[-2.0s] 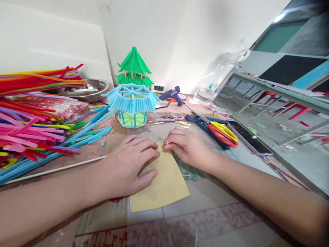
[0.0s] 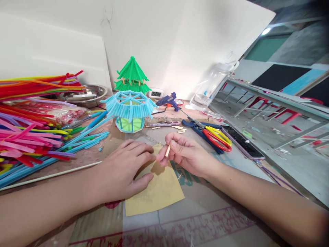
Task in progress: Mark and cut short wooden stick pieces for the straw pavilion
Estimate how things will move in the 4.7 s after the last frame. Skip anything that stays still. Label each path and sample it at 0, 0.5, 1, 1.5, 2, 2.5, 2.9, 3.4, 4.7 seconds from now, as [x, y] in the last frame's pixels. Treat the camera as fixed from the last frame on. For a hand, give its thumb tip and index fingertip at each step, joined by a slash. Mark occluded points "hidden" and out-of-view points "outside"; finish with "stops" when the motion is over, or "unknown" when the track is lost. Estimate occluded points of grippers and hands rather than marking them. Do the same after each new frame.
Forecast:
short wooden stick piece: [168, 151] [164, 157] [162, 174] [164, 157] [161, 172] [161, 156] [165, 150] [161, 156] [161, 160]
yellow sandpaper sheet: [154, 184] [154, 185] [153, 185] [153, 180] [152, 180] [154, 180] [155, 178] [151, 175] [151, 175]
left hand: [151, 175]/[156, 164] [152, 176]/[157, 161] [154, 183]/[157, 163] [152, 174]/[155, 157] [152, 174]/[157, 156] [152, 175]/[157, 159] [152, 175]/[158, 159] [141, 141]/[146, 137] [98, 102]/[91, 102]
right hand: [169, 144]/[171, 147] [163, 157]/[162, 160] [159, 175]/[160, 182] [161, 159]/[162, 162] [157, 171]/[159, 178] [161, 156]/[160, 162] [164, 157]/[163, 163] [160, 158]/[161, 163] [161, 158]/[160, 162]

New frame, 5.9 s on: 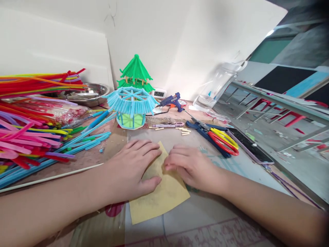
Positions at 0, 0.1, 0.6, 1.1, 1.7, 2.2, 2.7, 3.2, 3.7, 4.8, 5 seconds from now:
short wooden stick piece: hidden hidden hidden [167, 152] [162, 156] [162, 161] [165, 159] [177, 133] hidden [153, 127] [153, 127]
yellow sandpaper sheet: [158, 187] [157, 186] [157, 186] [157, 184] [159, 183] [159, 183] [159, 183] [159, 180] stops
left hand: [158, 179]/[162, 154] [158, 179]/[161, 154] [158, 178]/[161, 153] [158, 177]/[161, 152] [158, 158]/[161, 158] [158, 159]/[157, 166] [156, 152]/[156, 164] [154, 161]/[157, 159] [154, 166]/[156, 161] stops
right hand: [167, 162]/[165, 170] [168, 161]/[165, 170] [164, 161]/[162, 169] [165, 152]/[166, 155] [162, 153]/[163, 153] [160, 160]/[163, 164] [167, 151]/[163, 169] [178, 134]/[178, 136] [178, 139]/[177, 142] [164, 132]/[161, 134] [170, 130]/[163, 128]

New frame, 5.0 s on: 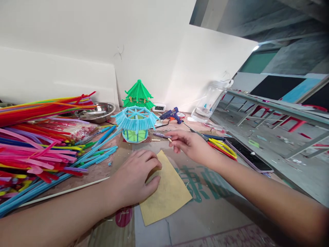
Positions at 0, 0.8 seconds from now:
short wooden stick piece: [170, 140] [173, 160]
left hand: [158, 177]/[160, 171] [162, 188]/[163, 171]
right hand: [171, 143]/[165, 141] [171, 162]/[172, 163]

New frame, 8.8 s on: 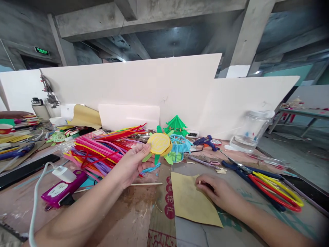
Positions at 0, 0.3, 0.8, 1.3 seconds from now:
yellow and green craft turtle: hidden [159, 144] [154, 140] [184, 187]

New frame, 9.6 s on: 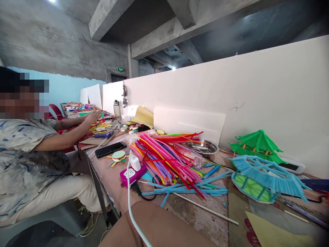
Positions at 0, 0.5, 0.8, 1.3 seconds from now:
yellow sandpaper sheet: [278, 235] [278, 235] [278, 235] outside

